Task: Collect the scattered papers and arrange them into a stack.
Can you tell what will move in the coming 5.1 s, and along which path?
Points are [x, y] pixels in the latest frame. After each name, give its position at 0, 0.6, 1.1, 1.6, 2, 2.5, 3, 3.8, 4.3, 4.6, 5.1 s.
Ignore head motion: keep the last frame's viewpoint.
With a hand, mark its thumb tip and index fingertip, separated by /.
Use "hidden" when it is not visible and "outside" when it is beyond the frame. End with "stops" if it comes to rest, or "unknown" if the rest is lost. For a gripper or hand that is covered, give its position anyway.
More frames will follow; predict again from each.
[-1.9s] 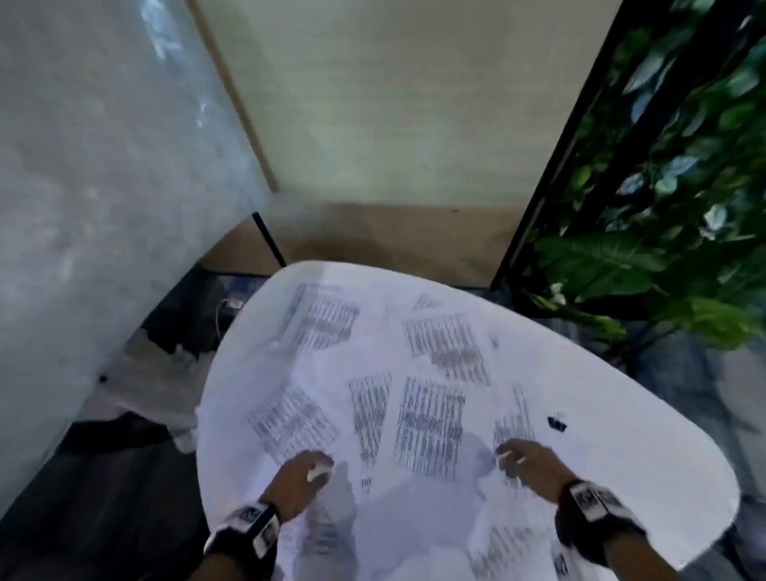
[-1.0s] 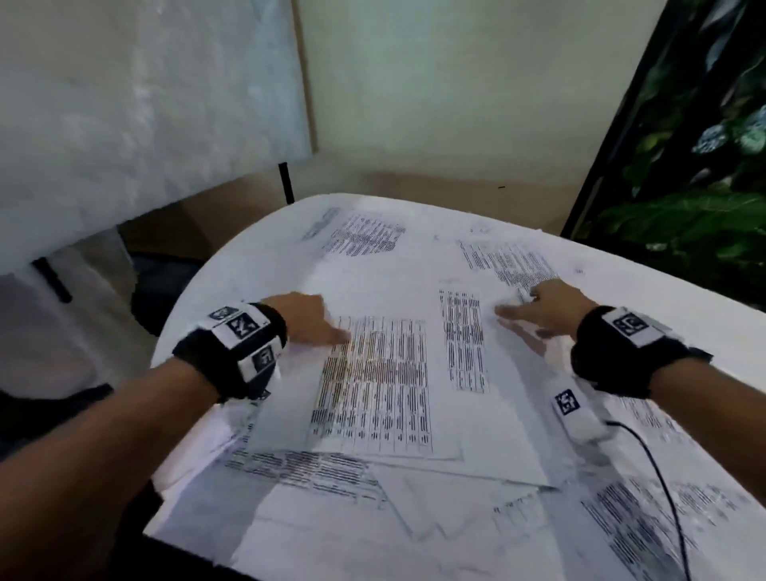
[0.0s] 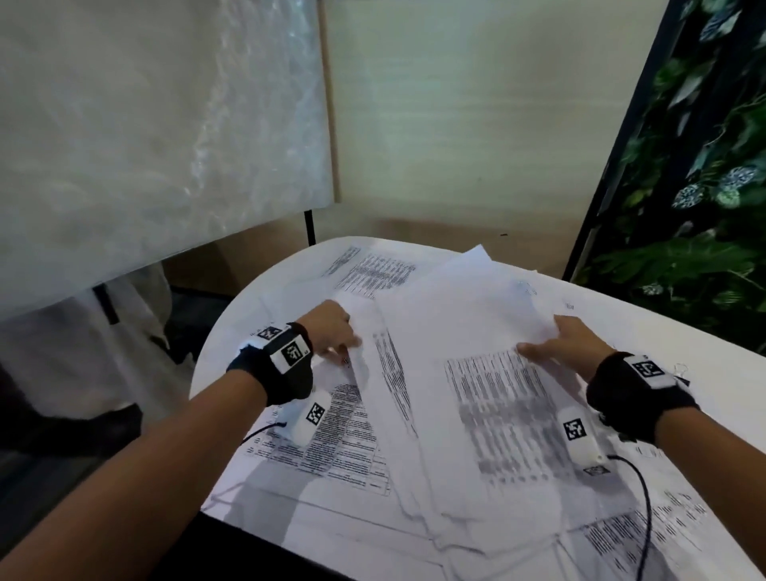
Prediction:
thick stack of printed papers: [473, 395] [421, 376] [404, 394] [399, 382] [399, 375] [407, 393] [382, 337] [357, 305] [400, 369] [378, 374] [379, 370]
printed sheet: [513, 302] [513, 302] [507, 315] [564, 245] [491, 306] [410, 342] [377, 333] hidden hidden hidden hidden
printed sheet: hidden [609, 365] [609, 365] [609, 365] [609, 365] [609, 365] [525, 341] [528, 270] [425, 316] [391, 338] [393, 341]
bunch of printed sheets: hidden hidden hidden hidden hidden hidden hidden [592, 392] [592, 392] [592, 392] [535, 373]
left hand: [354, 344]/[350, 344] [377, 326]/[374, 315] [337, 356]/[350, 344] [328, 339]/[340, 334] [338, 332]/[352, 331] [362, 303]/[368, 315] [341, 316]/[343, 296] [319, 271]/[317, 271] [384, 320]/[379, 299] [334, 335]/[332, 323] [338, 341]/[332, 332]
right hand: [515, 348]/[522, 338] [465, 344]/[476, 328] [548, 339]/[584, 322] [602, 253]/[606, 239] [494, 307]/[494, 283] [474, 369]/[476, 342] [527, 314]/[542, 326] [525, 185]/[522, 176] [412, 260]/[420, 244] [583, 345]/[587, 333] [542, 351]/[586, 343]

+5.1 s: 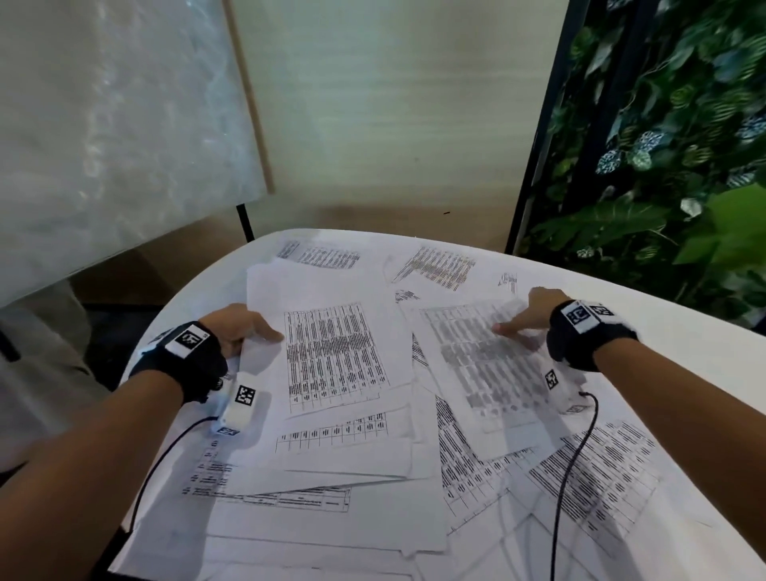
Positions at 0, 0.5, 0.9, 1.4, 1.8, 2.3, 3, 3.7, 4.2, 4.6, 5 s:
printed sheet: [332, 350] [316, 339] [317, 341] [315, 337] [317, 342] [316, 341] [316, 332] hidden hidden hidden hidden
bunch of printed sheets: [485, 359] [444, 347] [447, 295] [423, 286] [443, 292] [425, 282] [390, 260] [344, 360] stops
few printed sheets: hidden hidden hidden [457, 374] [457, 374] [457, 374] [462, 363] [467, 351] [466, 326] [481, 309] [483, 306]
left hand: [281, 348]/[276, 338] [265, 331]/[268, 314] [262, 343]/[263, 332] [263, 341]/[263, 331] [262, 342]/[261, 332] [263, 341]/[258, 333] [275, 312]/[280, 326] [279, 341]/[294, 330] stops
right hand: [492, 329]/[531, 315] [464, 320]/[475, 302] [483, 287]/[498, 286] [464, 292]/[481, 277] [473, 294]/[498, 304] [453, 281]/[477, 257] [424, 256]/[434, 237] [441, 324]/[453, 300] [472, 310]/[487, 299] [526, 319]/[545, 309] [524, 316]/[545, 313]

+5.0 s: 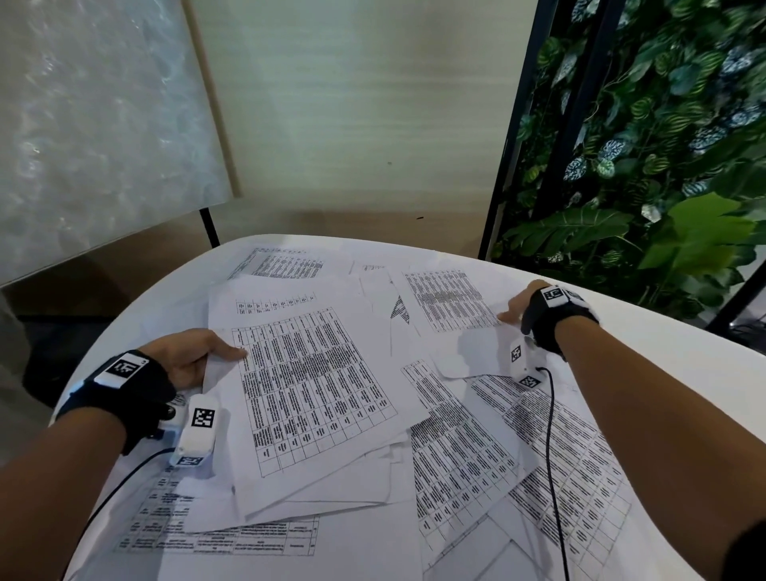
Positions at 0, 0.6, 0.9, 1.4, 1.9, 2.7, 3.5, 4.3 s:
thick stack of printed papers: [314, 393] [313, 395] [308, 389] [313, 392] [307, 390] [311, 405] [310, 423] [316, 393]
few printed sheets: [457, 314] [457, 217] [384, 269] [310, 380] [302, 383] [306, 385] hidden hidden
few printed sheets: [461, 449] [461, 449] [461, 449] [461, 449] [519, 454] [409, 253] [339, 327] [313, 383]
left hand: [241, 362]/[256, 347] [240, 362]/[256, 353] [240, 330]/[252, 343] [246, 357]/[251, 363] [243, 363]/[245, 356] [246, 330]/[258, 344] [235, 300]/[260, 319] [247, 358]/[259, 350]
right hand: [499, 324]/[519, 320] [510, 201]/[513, 193] [427, 261]/[437, 248] [413, 355]/[429, 332] [520, 392]/[534, 382] [471, 214]/[489, 192] [398, 317]/[418, 282] [450, 330]/[481, 306]

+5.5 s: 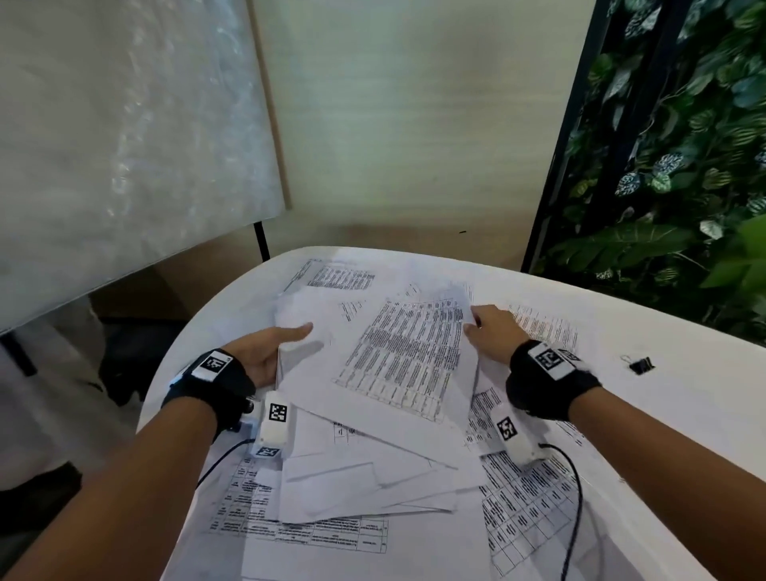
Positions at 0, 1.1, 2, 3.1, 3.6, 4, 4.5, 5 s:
thick stack of printed papers: [371, 413] [367, 393] [370, 396] [369, 398] [366, 399] [369, 401] [361, 325] [380, 110]
printed sheet: [395, 359] [367, 381] [368, 385] [367, 388] hidden hidden hidden hidden
fanned bunch of printed sheets: hidden [468, 344] [473, 315] [512, 197] [388, 309] [364, 366] hidden hidden
left hand: [312, 331]/[320, 337] [308, 363]/[315, 346] [308, 361]/[319, 345] [310, 368]/[307, 356] [300, 304]/[315, 321] [317, 362]/[316, 353] [307, 278]/[311, 258] [285, 51]/[269, 25]
right hand: [466, 326]/[469, 338] [468, 315]/[478, 309] [481, 330]/[503, 327] [568, 189]/[579, 186] [425, 339]/[434, 313] [419, 360]/[411, 345] [414, 271]/[422, 248] [466, 86]/[479, 61]

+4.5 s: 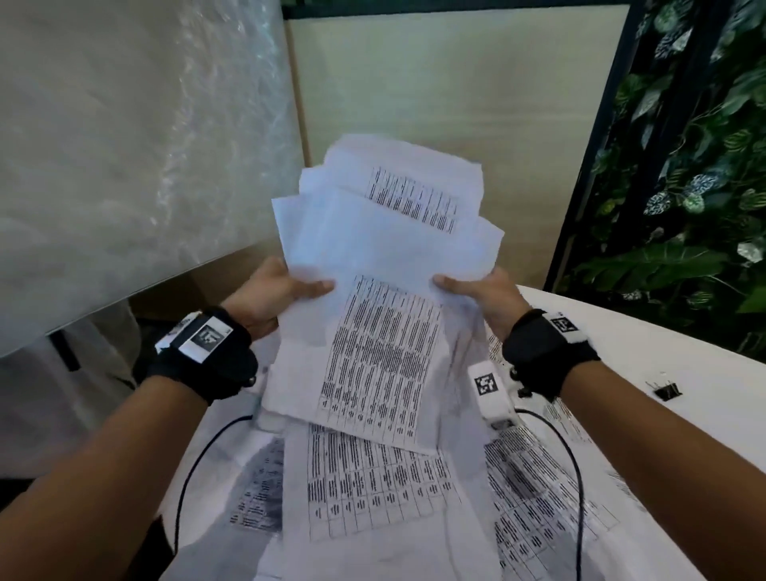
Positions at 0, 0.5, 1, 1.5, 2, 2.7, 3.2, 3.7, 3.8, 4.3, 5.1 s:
thick stack of printed papers: [381, 335] [409, 129] [420, 133] [401, 251] [411, 251] [402, 269] [396, 272] [399, 271] [401, 271] [404, 279] [395, 271]
left hand: [331, 288]/[335, 269] [322, 84]/[308, 60] [354, 113]/[341, 71] [348, 251]/[337, 236] [340, 266]/[341, 248] [349, 274]/[338, 249] [341, 269]/[332, 243] [341, 140]/[321, 181] [349, 170]/[328, 195] [361, 185]/[339, 203] [343, 283]/[338, 263]
right hand: [434, 285]/[442, 263] [487, 114]/[501, 90] [468, 143]/[517, 146] [441, 261]/[465, 276] [448, 233]/[472, 231] [439, 247]/[468, 230] [426, 276]/[448, 254] [417, 307]/[447, 310] [416, 313]/[432, 294] [430, 304]/[440, 299] [450, 267]/[464, 247]

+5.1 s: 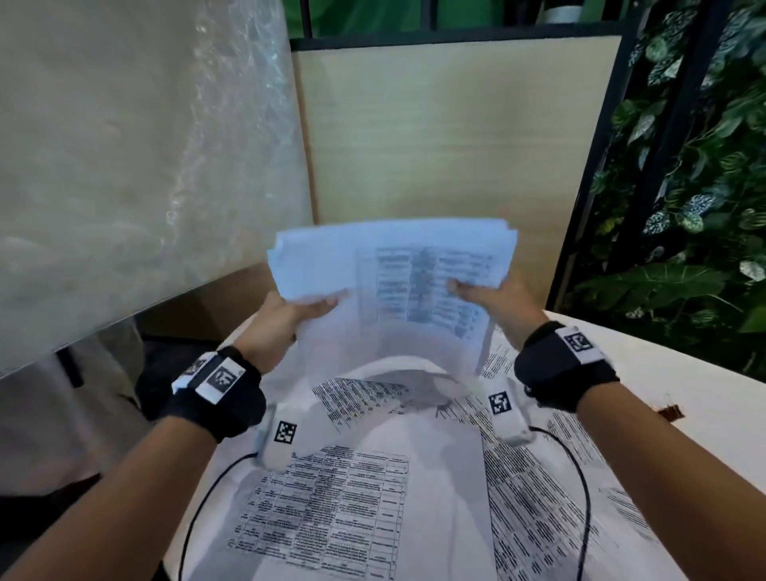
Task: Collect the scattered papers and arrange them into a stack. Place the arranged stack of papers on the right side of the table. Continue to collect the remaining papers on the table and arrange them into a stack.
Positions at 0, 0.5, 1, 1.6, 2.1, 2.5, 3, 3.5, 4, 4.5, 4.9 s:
thick stack of printed papers: [393, 294] [395, 317] [416, 318] [741, 554] outside outside hidden hidden hidden hidden hidden
thin stack of printed papers: hidden hidden hidden [387, 333] [387, 333] [379, 333] [390, 328] [410, 331] [419, 302] [412, 333] [410, 316]
left hand: [342, 305]/[338, 285] [324, 247]/[315, 266] [379, 274]/[355, 283] [416, 383]/[405, 361] [369, 362]/[354, 341] [347, 354]/[329, 342] [337, 366]/[321, 333] [328, 319]/[330, 312] [338, 289]/[336, 289] [351, 292]/[356, 294] [377, 317]/[373, 304]
right hand: [447, 289]/[461, 270] [457, 247]/[467, 266] [427, 259]/[436, 235] [765, 477]/outside [552, 376]/[562, 359] [447, 345]/[460, 346] [444, 319]/[452, 324] [461, 331]/[459, 320] [471, 313]/[474, 300] [444, 322]/[442, 309] [447, 314]/[449, 298]

